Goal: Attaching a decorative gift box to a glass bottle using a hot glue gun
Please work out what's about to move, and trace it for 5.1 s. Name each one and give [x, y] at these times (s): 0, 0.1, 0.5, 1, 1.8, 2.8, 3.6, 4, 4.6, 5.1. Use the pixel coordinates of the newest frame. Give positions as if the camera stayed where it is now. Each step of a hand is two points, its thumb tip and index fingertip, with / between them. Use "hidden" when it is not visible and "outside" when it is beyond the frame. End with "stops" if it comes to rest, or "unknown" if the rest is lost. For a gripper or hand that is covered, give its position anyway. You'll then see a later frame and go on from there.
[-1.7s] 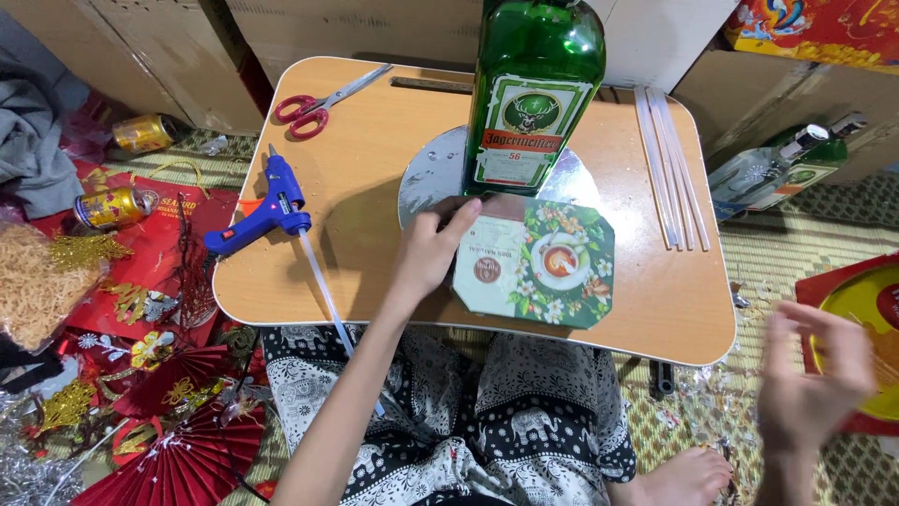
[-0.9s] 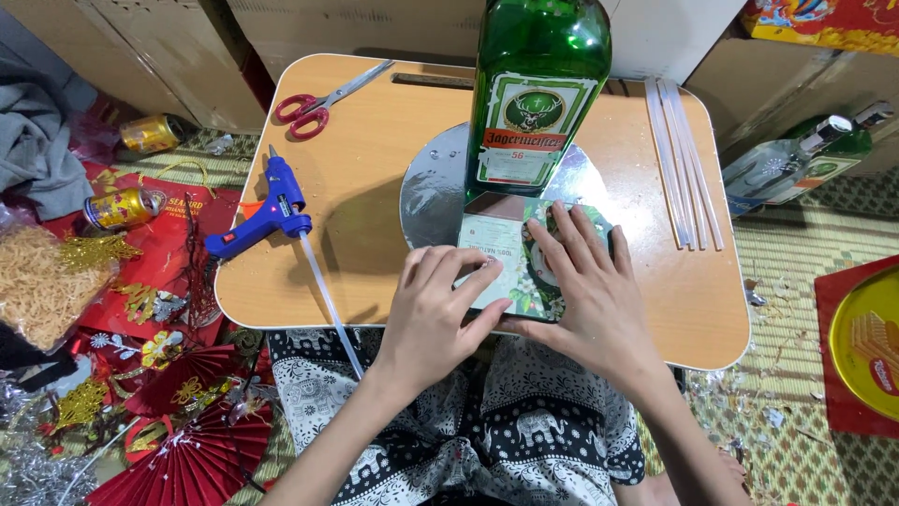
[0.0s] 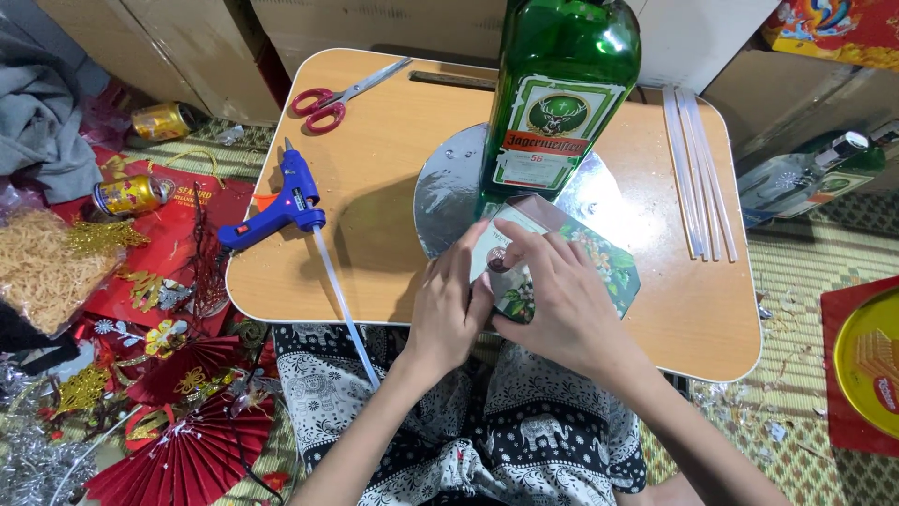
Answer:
left hand: [483, 277]/[488, 219] [484, 280]/[486, 218] [482, 278]/[485, 219] [481, 276]/[485, 215] [474, 280]/[485, 227] [470, 271]/[485, 235] [468, 269]/[481, 234] [469, 273]/[482, 231] [466, 266]/[465, 227] [529, 311]/[494, 236]
right hand: [503, 314]/[498, 214] [497, 307]/[490, 216] [490, 293]/[480, 238] [494, 296]/[499, 247] [482, 297]/[483, 244] [483, 297]/[503, 245] [508, 263]/[495, 233] [522, 266]/[471, 260] [770, 260]/[778, 238] [811, 295]/[823, 280]

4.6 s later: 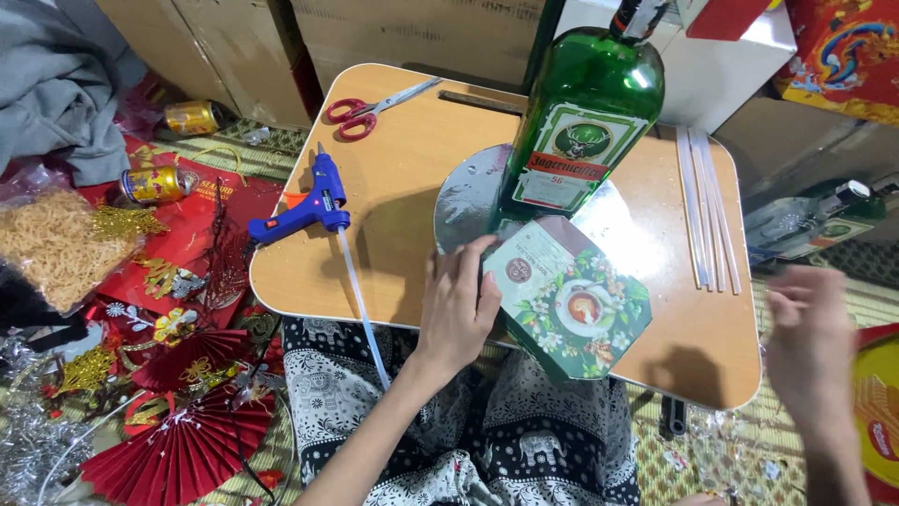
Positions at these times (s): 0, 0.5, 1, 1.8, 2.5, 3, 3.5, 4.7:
green floral octagonal gift box: [566, 295] [573, 295] [565, 298] [548, 294] stops
left hand: [491, 277]/[492, 239] [550, 324]/[520, 250] [554, 396]/[507, 321] [552, 373]/[534, 298] [538, 376]/[536, 298] [533, 377]/[536, 304] stops
right hand: [779, 296]/[787, 274] [818, 332]/[830, 318] [646, 281]/[650, 267] [585, 257]/[593, 230] [542, 281]/[568, 211] [540, 280]/[574, 228] [545, 277]/[574, 238] [562, 276]/[580, 219]

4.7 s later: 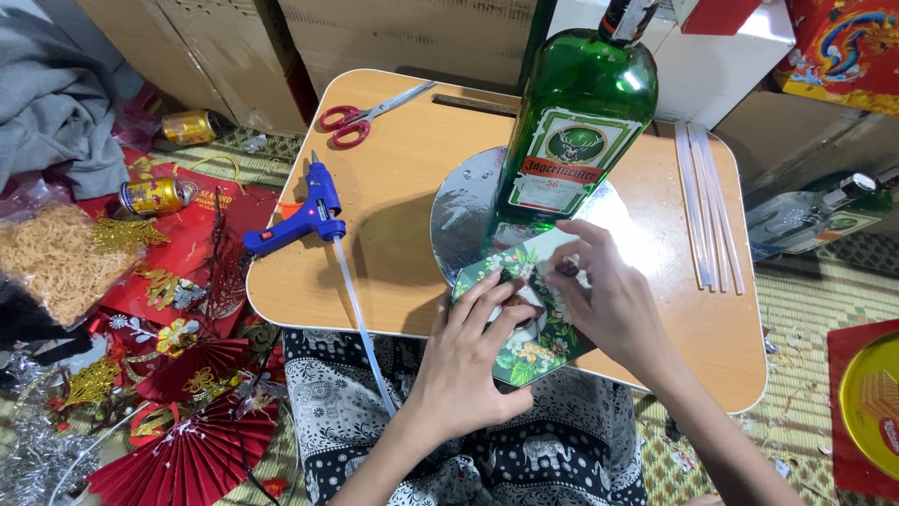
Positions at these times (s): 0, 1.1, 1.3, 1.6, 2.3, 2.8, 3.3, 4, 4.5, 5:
left hand: [528, 385]/[530, 312] [526, 384]/[527, 315] [524, 385]/[524, 317] [525, 389]/[529, 315] [523, 398]/[535, 319] [457, 333]/[466, 295] [510, 391]/[502, 293] [510, 390]/[491, 280] [513, 390]/[491, 283] [504, 388]/[492, 284]
right hand: [554, 279]/[569, 222] [554, 275]/[576, 234] [554, 275]/[572, 237] [561, 273]/[586, 229] [590, 274]/[588, 249] [739, 311]/[731, 285] [529, 378]/[555, 310] [487, 346]/[517, 310] [492, 342]/[524, 296] [487, 345]/[510, 308]

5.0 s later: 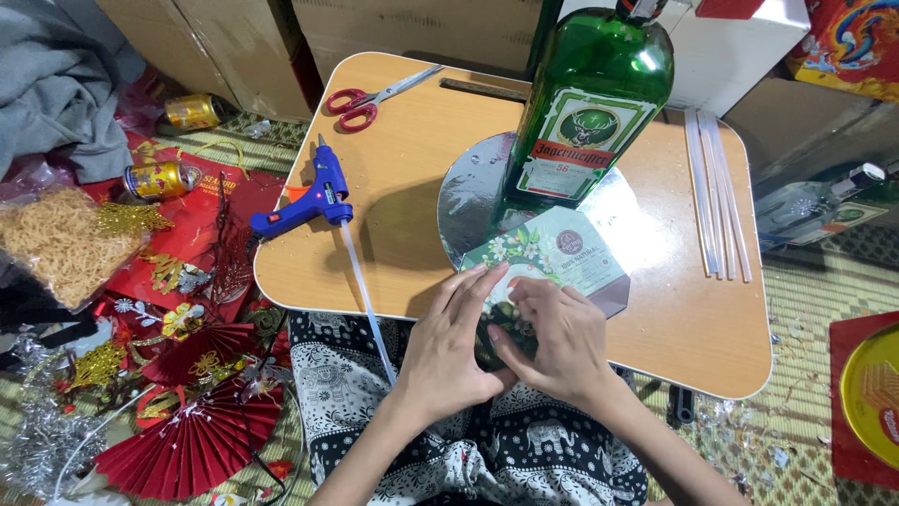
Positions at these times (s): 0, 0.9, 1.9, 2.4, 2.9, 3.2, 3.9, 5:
left hand: [512, 369]/[501, 264] [535, 375]/[509, 272] [527, 370]/[509, 280] [544, 381]/[506, 273] [505, 365]/[519, 279] [503, 368]/[517, 276] [483, 366]/[513, 218] [463, 341]/[517, 218]
right hand: [495, 326]/[518, 289] [517, 305]/[519, 305] outside/[896, 356] [505, 390]/[525, 328] [492, 352]/[493, 329] [487, 347]/[509, 322] [488, 358]/[488, 301] [471, 299]/[459, 250]

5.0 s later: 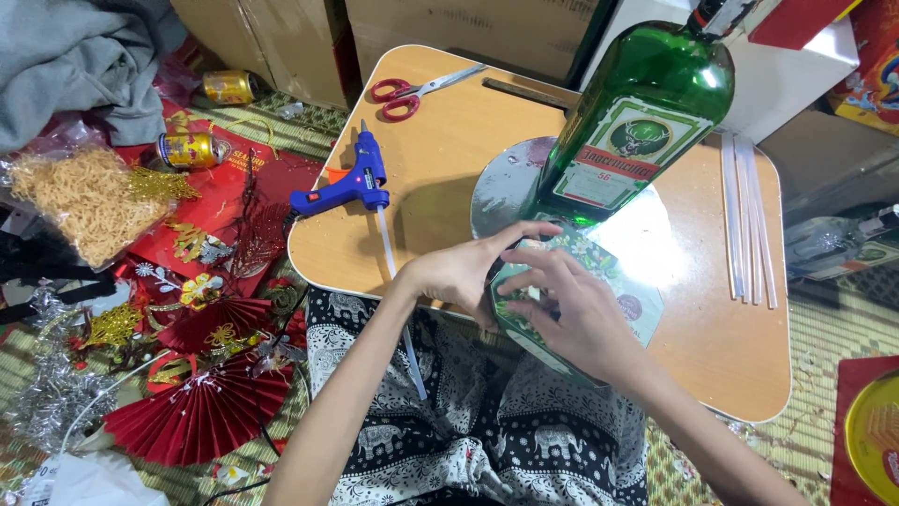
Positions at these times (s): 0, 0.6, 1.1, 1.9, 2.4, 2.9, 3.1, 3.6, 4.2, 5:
left hand: [498, 341]/[562, 225] [497, 339]/[554, 231] [495, 340]/[556, 234] [502, 349]/[559, 233] [503, 344]/[560, 233] [498, 344]/[558, 237] [501, 343]/[558, 236] [508, 345]/[560, 231] [504, 348]/[558, 240] [523, 357]/[555, 239]
right hand: [511, 300]/[507, 250] [497, 324]/[509, 262] [488, 324]/[495, 283] [503, 324]/[510, 271] [495, 321]/[512, 271] [496, 318]/[523, 272] [502, 317]/[522, 278] [497, 322]/[520, 264] [499, 323]/[514, 286] [536, 296]/[538, 302]

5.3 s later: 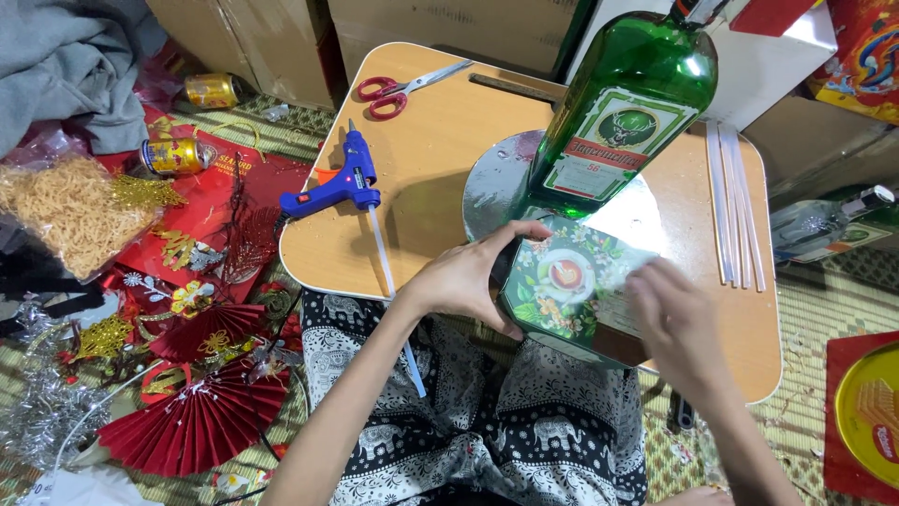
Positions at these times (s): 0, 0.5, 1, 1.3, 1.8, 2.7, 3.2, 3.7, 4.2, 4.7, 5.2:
green floral octagonal gift box: [583, 290] [588, 290] [590, 288] [589, 289] [589, 286] [652, 294] [663, 297] [666, 297] [672, 297] [667, 294] [657, 292]
left hand: [519, 342]/[547, 232] [516, 339]/[544, 235] [519, 341]/[544, 238] [521, 344]/[543, 241] [536, 355]/[543, 239] [635, 381]/[609, 334] [650, 382]/[611, 317] [654, 372]/[609, 320] [651, 376]/[608, 323] [632, 291]/[632, 270] [620, 262]/[629, 259]
right hand: [629, 280]/[618, 298] [877, 429]/[897, 426] outside [844, 379]/[847, 399] [609, 304]/[636, 265] [617, 284]/[671, 211] [608, 305]/[654, 235] [613, 304]/[657, 241] [609, 301]/[641, 263] [739, 294]/[725, 287] [591, 350]/[672, 281]

